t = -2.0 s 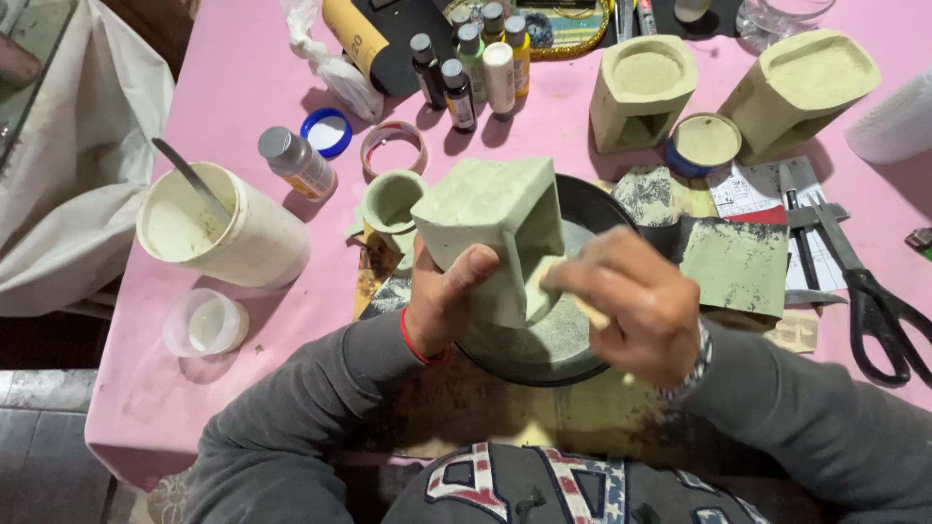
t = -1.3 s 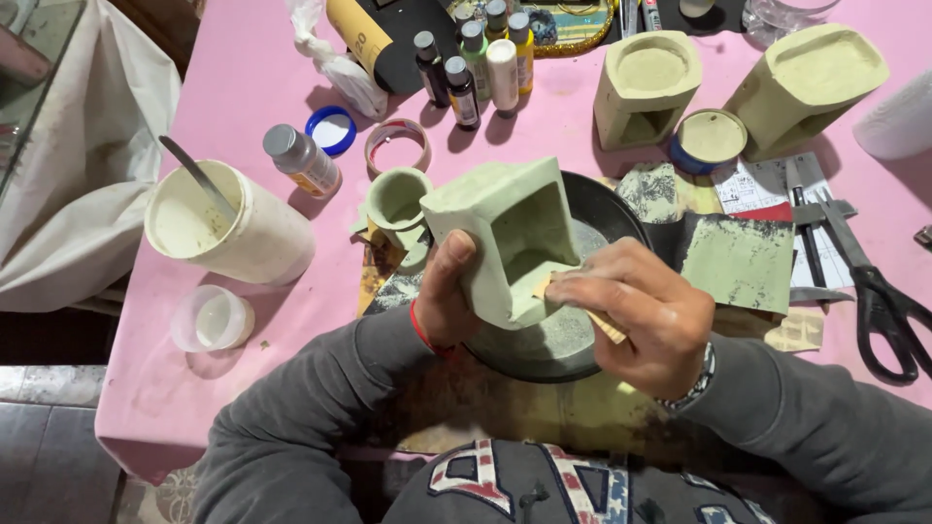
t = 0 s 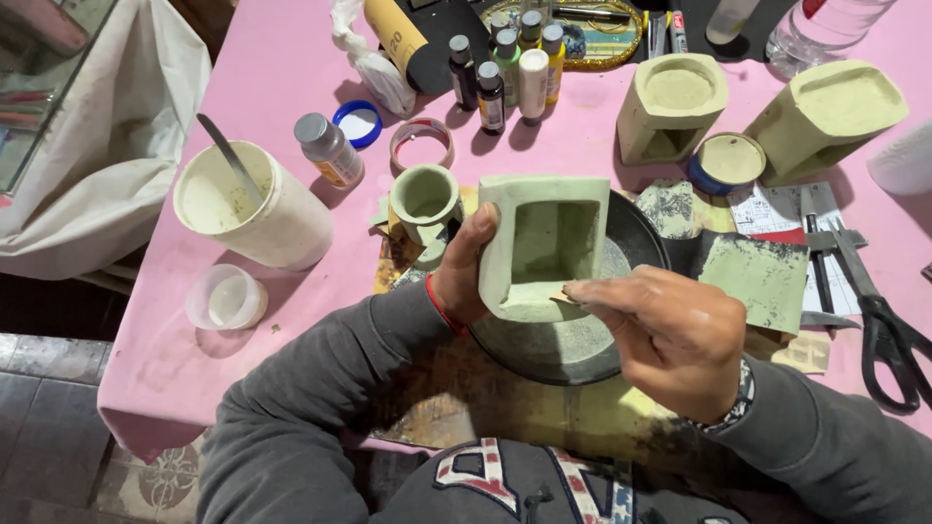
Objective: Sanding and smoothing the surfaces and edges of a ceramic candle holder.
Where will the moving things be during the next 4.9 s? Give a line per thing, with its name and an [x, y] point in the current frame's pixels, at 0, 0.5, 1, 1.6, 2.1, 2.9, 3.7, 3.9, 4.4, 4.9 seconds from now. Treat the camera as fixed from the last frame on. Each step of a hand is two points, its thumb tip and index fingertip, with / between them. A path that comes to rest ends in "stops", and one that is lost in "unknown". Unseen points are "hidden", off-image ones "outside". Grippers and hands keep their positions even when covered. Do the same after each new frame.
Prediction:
left hand: [485, 208]/[552, 208] [475, 215]/[551, 205] [470, 209]/[538, 197] [489, 214]/[561, 205] [499, 210]/[564, 208] [493, 215]/[561, 203] [496, 215]/[559, 202] [504, 215]/[563, 203] [492, 205]/[556, 200] [488, 212]/[553, 199]
right hand: [594, 299]/[580, 283] [611, 306]/[591, 294] [614, 304]/[595, 291] [599, 306]/[582, 297] [592, 302]/[580, 289] [590, 312]/[581, 297] [588, 311]/[581, 295] [594, 316]/[576, 292] [597, 306]/[592, 291] [597, 317]/[585, 297]

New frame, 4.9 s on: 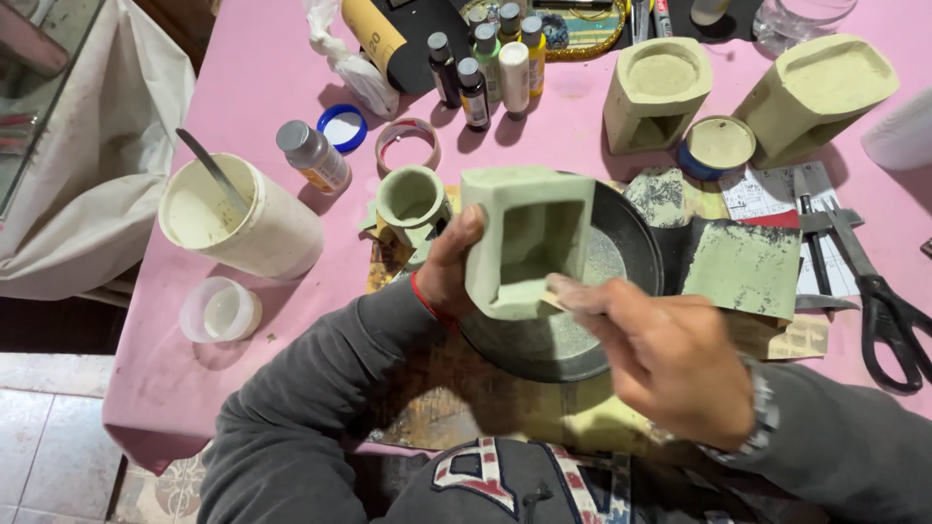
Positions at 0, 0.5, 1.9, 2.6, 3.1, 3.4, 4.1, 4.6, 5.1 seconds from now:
pale green square ceramic candle holder: [527, 240] [515, 229] [498, 225] [520, 234] [525, 224] [524, 219] [518, 215] [514, 208] [494, 201]
small folded piece of sandpaper: [553, 298] [573, 271] [595, 229] [529, 287] [528, 290] [515, 299] [558, 261] [590, 233] [592, 230]
left hand: [472, 211]/[539, 195] [458, 198]/[520, 185] [423, 213]/[497, 185] [458, 208]/[535, 199] [480, 203]/[544, 201] [485, 195]/[535, 193] [491, 195]/[521, 191] [469, 184]/[518, 178] [418, 182]/[497, 159]
right hand: [584, 314]/[571, 294] [606, 283]/[593, 271] [649, 272]/[616, 218] [587, 307]/[539, 281] [594, 313]/[540, 290] [558, 319]/[522, 300] [546, 335]/[513, 307] [656, 254]/[607, 220] [630, 263]/[596, 217]

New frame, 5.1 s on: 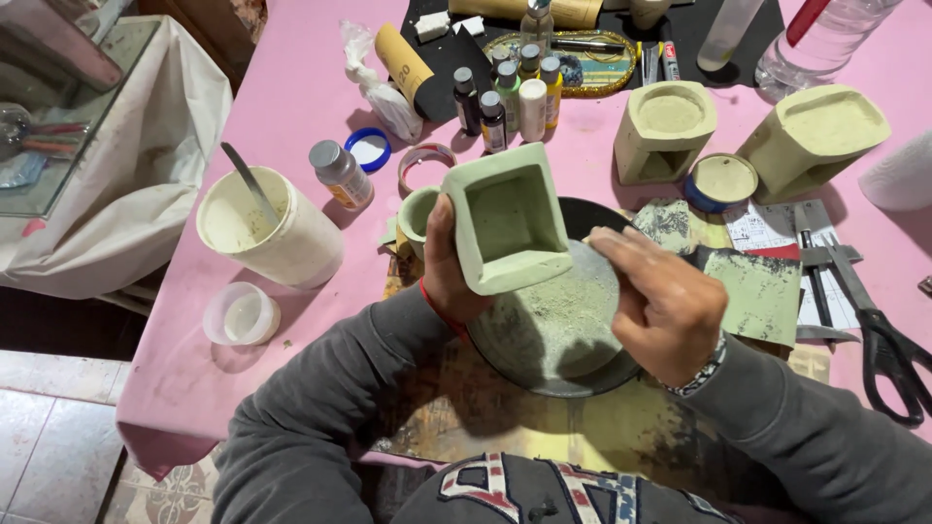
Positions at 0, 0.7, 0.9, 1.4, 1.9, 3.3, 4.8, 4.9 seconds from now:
pale green square ceramic candle holder: [507, 218] [511, 235] [515, 237] [527, 243] [554, 268] [542, 265] stops
small folded piece of sandpaper: [598, 245] [601, 241] [617, 244] [670, 253] [575, 300] [563, 311] [563, 308] [569, 292]
left hand: [439, 198]/[511, 180] [445, 210]/[509, 190] [454, 213]/[517, 196] [474, 213]/[529, 207] [520, 225]/[572, 240] [535, 224]/[568, 233] stops
right hand: [632, 278]/[602, 234] [621, 244]/[626, 232] [629, 246]/[642, 248] [633, 249]/[662, 256] [601, 299]/[581, 298] [599, 328]/[560, 308] [588, 324]/[568, 305] [604, 298]/[578, 281]

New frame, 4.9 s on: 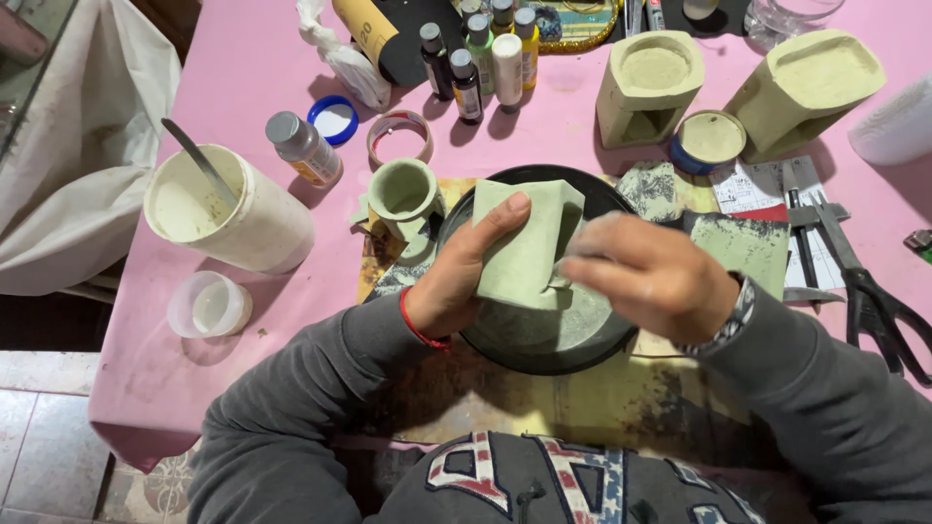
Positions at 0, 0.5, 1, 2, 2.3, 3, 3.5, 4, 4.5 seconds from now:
small folded piece of sandpaper: [559, 274] [559, 294] [557, 294] [557, 278] [557, 273] [562, 288] [564, 298] [561, 298] [553, 289]
left hand: [517, 200]/[559, 215] [519, 203]/[558, 216] [523, 208]/[562, 218] [521, 205]/[552, 209] [520, 203]/[549, 209] [521, 208]/[563, 222] [517, 206]/[557, 222] [517, 208]/[548, 213] [511, 201]/[537, 200]
right hand: [597, 279]/[568, 262] [596, 291]/[573, 290] [592, 288]/[565, 290] [580, 270]/[569, 264] [575, 268]/[566, 260] [585, 278]/[578, 287] [589, 281]/[580, 291] [583, 293]/[576, 294] [586, 302]/[565, 282]

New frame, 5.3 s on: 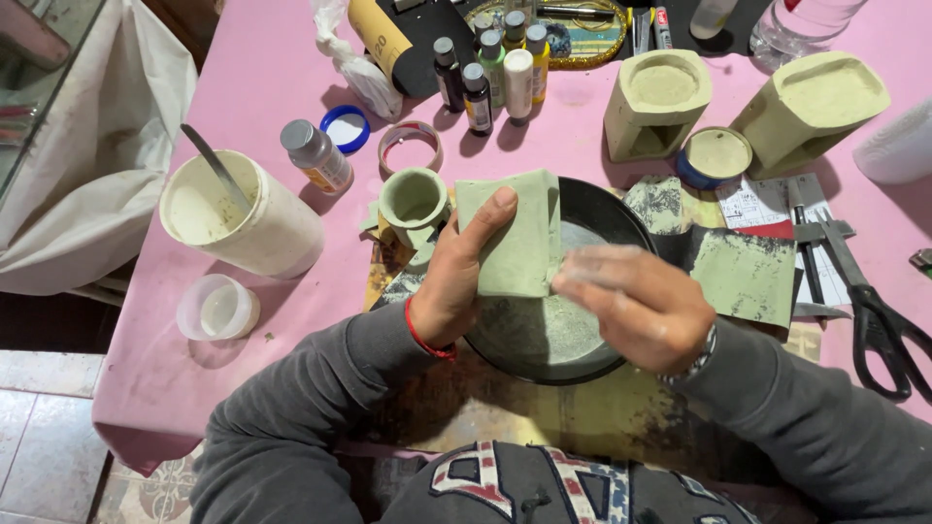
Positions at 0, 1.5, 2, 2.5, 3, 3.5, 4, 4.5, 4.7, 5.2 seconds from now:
small folded piece of sandpaper: [555, 277] hidden hidden [553, 278] [561, 268] [553, 277] [565, 243] hidden hidden hidden
left hand: [506, 196]/[530, 200] [506, 196]/[532, 195] [506, 196]/[534, 203] [503, 197]/[536, 202] [506, 197]/[535, 203] [501, 196]/[532, 200] [485, 189]/[514, 185] [476, 194]/[508, 182] [474, 191]/[504, 181] [492, 197]/[511, 182]
right hand: [588, 290]/[568, 277] [581, 300]/[557, 296] [579, 304]/[551, 284] [602, 296]/[564, 280] [598, 274]/[572, 260] [592, 289]/[564, 280] [619, 265]/[576, 242] [617, 267]/[568, 236] [604, 292]/[557, 267] [615, 277]/[568, 259]

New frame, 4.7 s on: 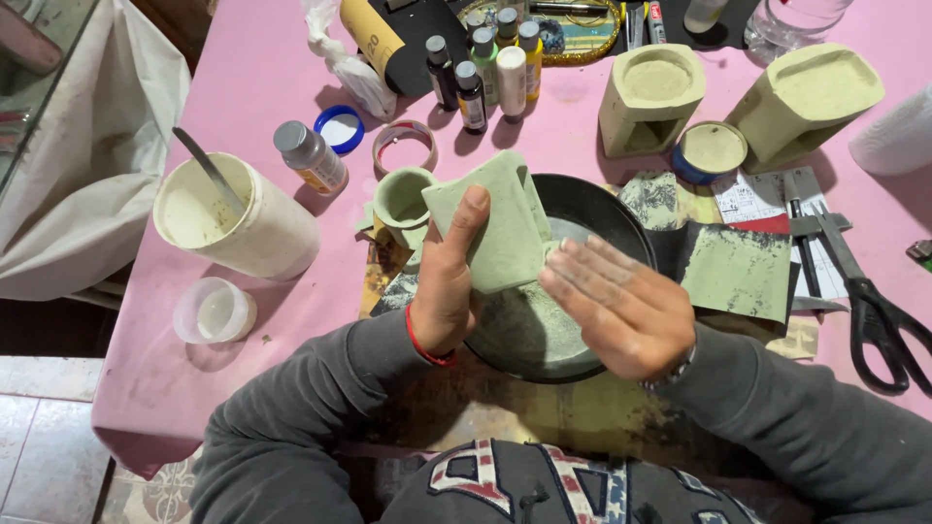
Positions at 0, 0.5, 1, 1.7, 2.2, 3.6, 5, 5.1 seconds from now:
pale green square ceramic candle holder: [495, 223] [502, 231] [526, 245] [542, 271] [523, 236] [547, 300] [530, 265] [535, 268]
small folded piece of sandpaper: hidden hidden hidden hidden [643, 189] [558, 310] [618, 223] [618, 221]
left hand: [469, 193]/[499, 182] [487, 198]/[507, 183] [514, 207]/[559, 226] [527, 217]/[565, 233] [468, 197]/[520, 194] [534, 248]/[585, 269] [475, 186]/[541, 216] [475, 189]/[540, 224]
right hand: [600, 292]/[552, 268] [611, 277]/[564, 260] [581, 311]/[551, 297] [657, 211]/[604, 183] [666, 191]/[651, 162] [586, 302]/[566, 293] [623, 212]/[614, 224] [627, 209]/[611, 216]

